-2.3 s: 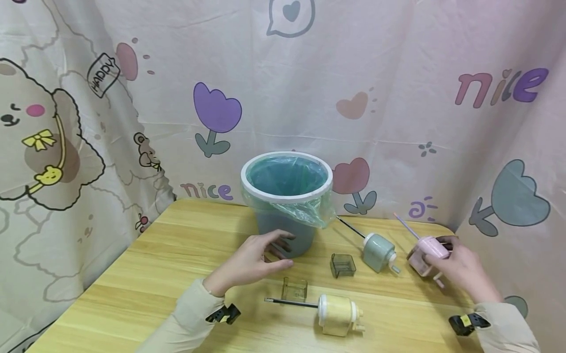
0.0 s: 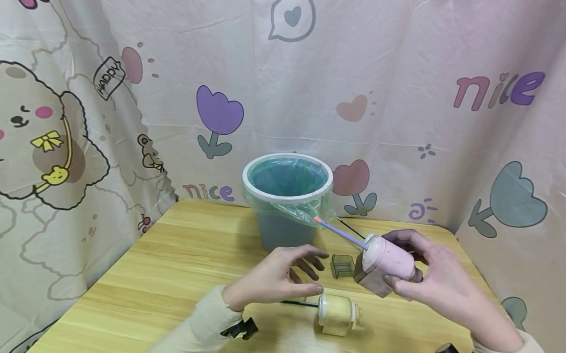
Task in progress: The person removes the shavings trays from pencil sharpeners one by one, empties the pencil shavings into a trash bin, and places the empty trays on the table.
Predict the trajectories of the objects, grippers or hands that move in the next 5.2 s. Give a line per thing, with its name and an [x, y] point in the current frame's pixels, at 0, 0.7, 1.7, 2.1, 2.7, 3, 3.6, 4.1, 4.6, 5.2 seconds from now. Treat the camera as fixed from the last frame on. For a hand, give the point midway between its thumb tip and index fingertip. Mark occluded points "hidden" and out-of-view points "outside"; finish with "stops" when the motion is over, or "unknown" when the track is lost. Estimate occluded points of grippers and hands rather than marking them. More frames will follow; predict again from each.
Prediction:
pink pencil sharpener with purple pencil: [385, 265] [362, 269] [351, 271] [348, 272] [345, 274] stops
clear pinkish shavings tray: [366, 276] [345, 280] [337, 284] [336, 285] [333, 287] stops
right hand: [381, 263] [356, 268] [344, 270] [341, 271] stops

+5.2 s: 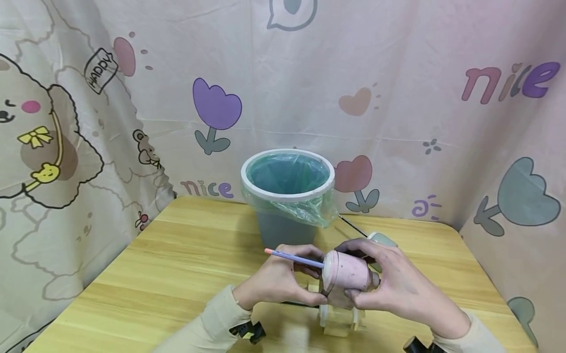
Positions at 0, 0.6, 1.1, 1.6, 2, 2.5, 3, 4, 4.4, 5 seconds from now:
pink pencil sharpener with purple pencil: [346, 277] [347, 276] [348, 276] [347, 274] [348, 272] [353, 270] [358, 270] [386, 260] [406, 262] [432, 271]
clear pinkish shavings tray: [332, 289] [333, 288] [334, 288] [333, 286] [333, 284] [333, 282] [332, 279] [322, 264] [315, 263] [309, 261]
left hand: [324, 285] [326, 284] [328, 284] [327, 282] [328, 279] [325, 277] [323, 276] [308, 267] [302, 266] [294, 264]
right hand: [340, 276] [342, 274] [342, 274] [342, 271] [343, 270] [346, 269] [350, 270] [379, 258] [400, 258] [427, 266]

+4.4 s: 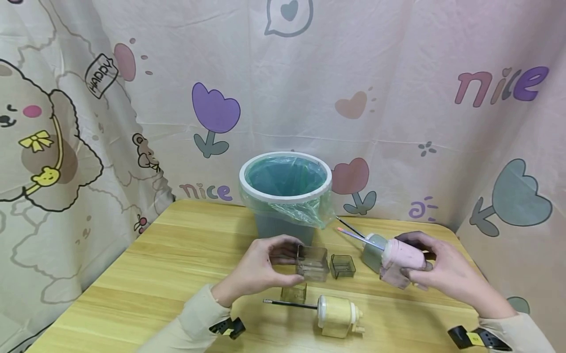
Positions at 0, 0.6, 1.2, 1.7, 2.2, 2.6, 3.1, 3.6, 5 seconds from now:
pink pencil sharpener with purple pencil: [402, 262] [428, 271] [435, 285] [439, 294] [439, 297] [438, 297] [433, 308] stops
clear pinkish shavings tray: [312, 264] [306, 261] [302, 259] [298, 256] [291, 247] [284, 240] [274, 222] [264, 200] [260, 173]
left hand: [299, 267] [292, 264] [288, 263] [283, 259] [276, 252] [268, 243] [256, 223] [248, 203] [247, 175]
right hand: [397, 258] [423, 266] [433, 284] [438, 292] [435, 295] [433, 288] [415, 251] [382, 220] [330, 181]

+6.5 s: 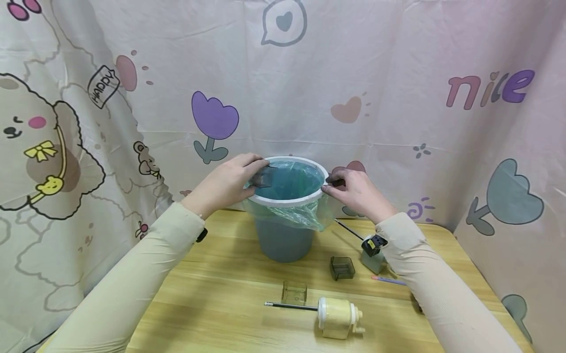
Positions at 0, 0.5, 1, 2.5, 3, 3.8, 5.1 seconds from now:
clear pinkish shavings tray: [262, 176] [264, 179] [265, 181] [273, 178] [288, 181] [339, 214] [367, 285]
left hand: [255, 174] [259, 174] [263, 175] [263, 179] [280, 180] [331, 216] [353, 283]
right hand: [320, 186] [320, 187] [320, 187] [320, 190] [344, 194] [374, 211] [402, 236]

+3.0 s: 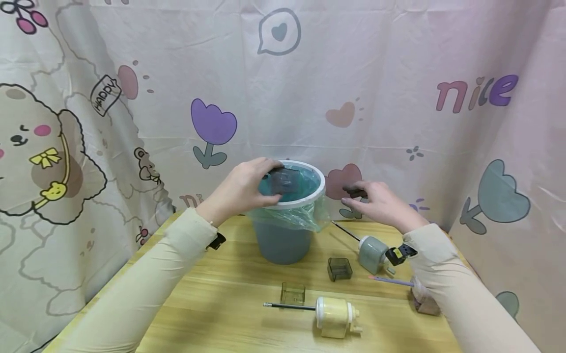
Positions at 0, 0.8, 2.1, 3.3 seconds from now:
clear pinkish shavings tray: [285, 183] [334, 214] [363, 284] [366, 294]
left hand: [276, 183] [326, 216] [350, 282] [352, 296]
right hand: [339, 196] [368, 211] [395, 235] [394, 238]

